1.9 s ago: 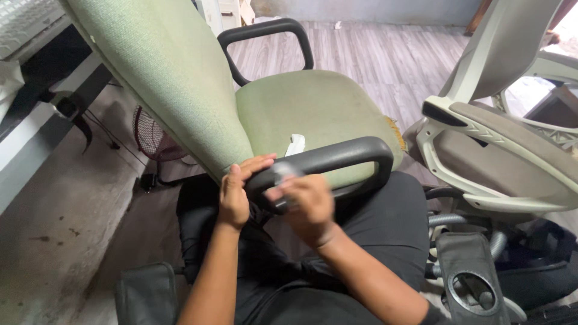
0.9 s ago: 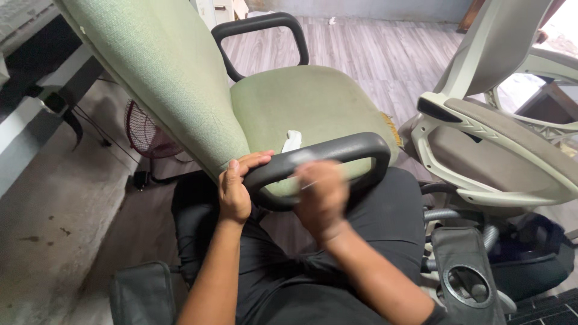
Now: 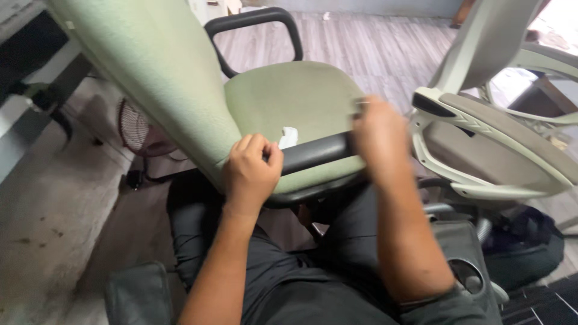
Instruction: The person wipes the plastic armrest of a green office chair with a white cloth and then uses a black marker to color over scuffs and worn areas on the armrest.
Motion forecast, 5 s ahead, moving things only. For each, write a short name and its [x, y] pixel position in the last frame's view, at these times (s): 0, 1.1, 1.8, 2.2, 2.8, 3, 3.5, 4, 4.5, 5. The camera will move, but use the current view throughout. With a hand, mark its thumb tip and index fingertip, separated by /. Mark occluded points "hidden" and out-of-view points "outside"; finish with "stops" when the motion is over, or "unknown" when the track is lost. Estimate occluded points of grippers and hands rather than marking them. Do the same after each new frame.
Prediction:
small black-handled brush with pale bristles: [359, 116] [256, 137] [380, 160] [370, 162] [344, 165] [281, 174] [325, 132] [323, 116] [315, 122] [292, 136]
left hand: [275, 145]/[266, 154] [246, 152]/[240, 134] [285, 143]/[294, 142] [282, 140]/[302, 140] [278, 141]/[298, 140] [271, 139]/[288, 134] [303, 145]/[306, 140] [287, 139]/[298, 125] [266, 125]/[277, 113] [250, 123]/[275, 117]
right hand: [355, 113]/[362, 108] [256, 150]/[265, 143] [365, 151]/[372, 155] [360, 155]/[370, 154] [337, 160]/[341, 160] [289, 176]/[281, 173] [322, 140]/[328, 131] [315, 125]/[323, 115] [301, 134]/[310, 130] [285, 152]/[292, 145]

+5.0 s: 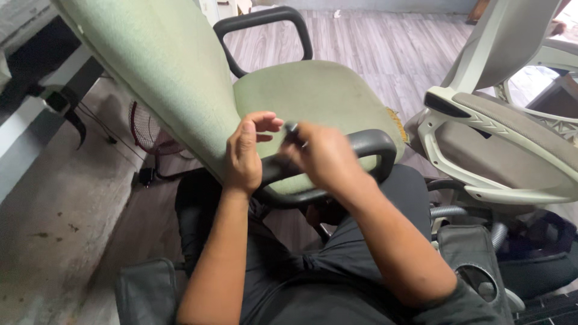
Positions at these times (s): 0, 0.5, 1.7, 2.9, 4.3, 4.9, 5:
small black-handled brush with pale bristles: [292, 137] [276, 150] [289, 140] [357, 169] [351, 109] [357, 110] [323, 132]
left hand: [248, 124]/[274, 118] [239, 125]/[273, 124] [242, 125]/[274, 123] [314, 143]/[311, 149] [278, 116]/[287, 108] [272, 117]/[281, 106] [280, 118]/[289, 112]
right hand: [284, 153]/[291, 146] [268, 167]/[273, 153] [278, 149]/[287, 139] [348, 160]/[360, 158] [343, 129]/[352, 120] [351, 115]/[361, 113] [327, 139]/[329, 133]

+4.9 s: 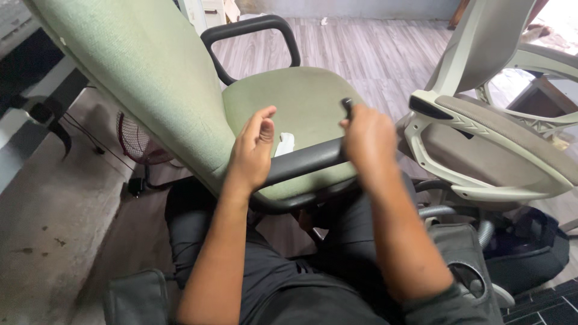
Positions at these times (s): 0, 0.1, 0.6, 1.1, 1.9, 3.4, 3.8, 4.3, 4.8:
small black-handled brush with pale bristles: [349, 113] [316, 134] [338, 158] [365, 165] [296, 144] [223, 184] [229, 197] [263, 167] [314, 137]
left hand: [266, 120]/[274, 110] [274, 122]/[282, 115] [284, 127]/[297, 131] [278, 126]/[300, 134] [292, 148]/[302, 130] [233, 177]/[218, 179] [235, 190]/[221, 192] [264, 158]/[253, 157] [317, 144]/[308, 129]
right hand: [342, 117]/[353, 115] [320, 141]/[322, 135] [329, 153]/[339, 156] [356, 160]/[366, 157] [295, 158]/[298, 146] [308, 154]/[322, 135] [309, 154]/[324, 134] [309, 154]/[324, 136] [329, 130]/[320, 120]

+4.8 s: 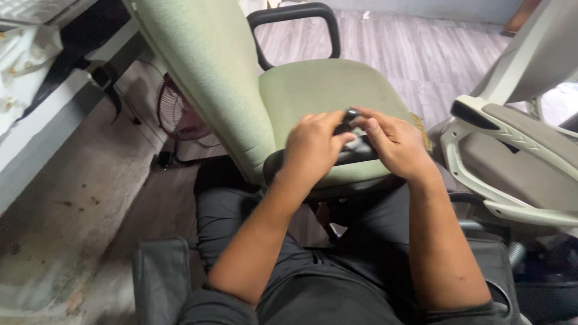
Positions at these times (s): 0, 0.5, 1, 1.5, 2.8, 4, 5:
small black-handled brush with pale bristles: [350, 126] [404, 127] [431, 122] [424, 149] [413, 149] [417, 153] [416, 169]
left hand: [352, 134]/[344, 117] [369, 124]/[360, 130] [372, 127]/[363, 129] [412, 135]/[393, 137] [406, 142]/[394, 137] stops
right hand: [366, 121]/[357, 110] [393, 123]/[401, 117] [414, 119]/[428, 118] [418, 138]/[418, 142] [402, 146]/[404, 145] [403, 146]/[408, 151] [408, 156]/[425, 159]

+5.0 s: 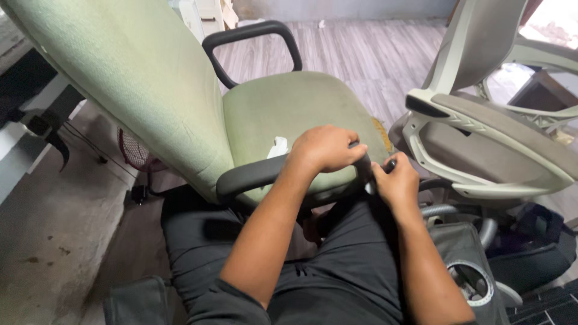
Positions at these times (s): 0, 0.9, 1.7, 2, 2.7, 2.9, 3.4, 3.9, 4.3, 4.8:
small black-handled brush with pale bristles: [382, 173] [383, 178] [385, 155] [386, 151] [363, 136] [363, 135] [366, 132] [384, 164] [378, 181] [382, 168]
left hand: [363, 149]/[356, 146] [363, 150]/[355, 146] [364, 146]/[353, 147] [358, 135]/[349, 143] [354, 133]/[348, 130] [351, 133]/[348, 130] [349, 131]/[347, 123] [368, 149]/[355, 135] [361, 166]/[361, 142] [360, 168]/[359, 143]
right hand: [373, 162]/[388, 163] [380, 166]/[390, 167] [384, 143]/[389, 138] [374, 146]/[385, 136] [353, 135]/[345, 127] [353, 156]/[342, 143] [365, 127]/[358, 116] [375, 159]/[389, 147] [377, 172]/[386, 177] [387, 161]/[393, 163]

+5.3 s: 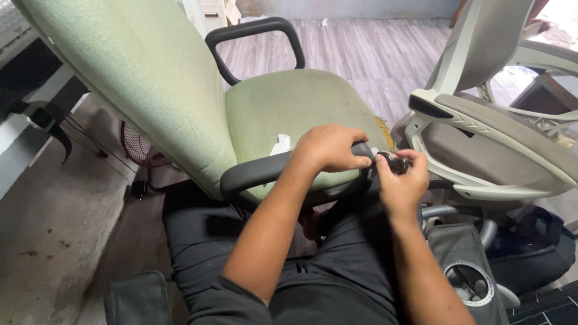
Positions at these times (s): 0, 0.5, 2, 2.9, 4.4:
small black-handled brush with pale bristles: [389, 162] [385, 161] [365, 125] hidden [370, 142]
left hand: [366, 166]/[365, 140] [361, 157]/[371, 142] [335, 99]/[340, 114] [323, 96]/[310, 88] [343, 107]/[338, 113]
right hand: [381, 155]/[399, 153] [379, 159]/[395, 154] [353, 133]/[360, 126] [331, 134]/[334, 138] [367, 147]/[364, 150]

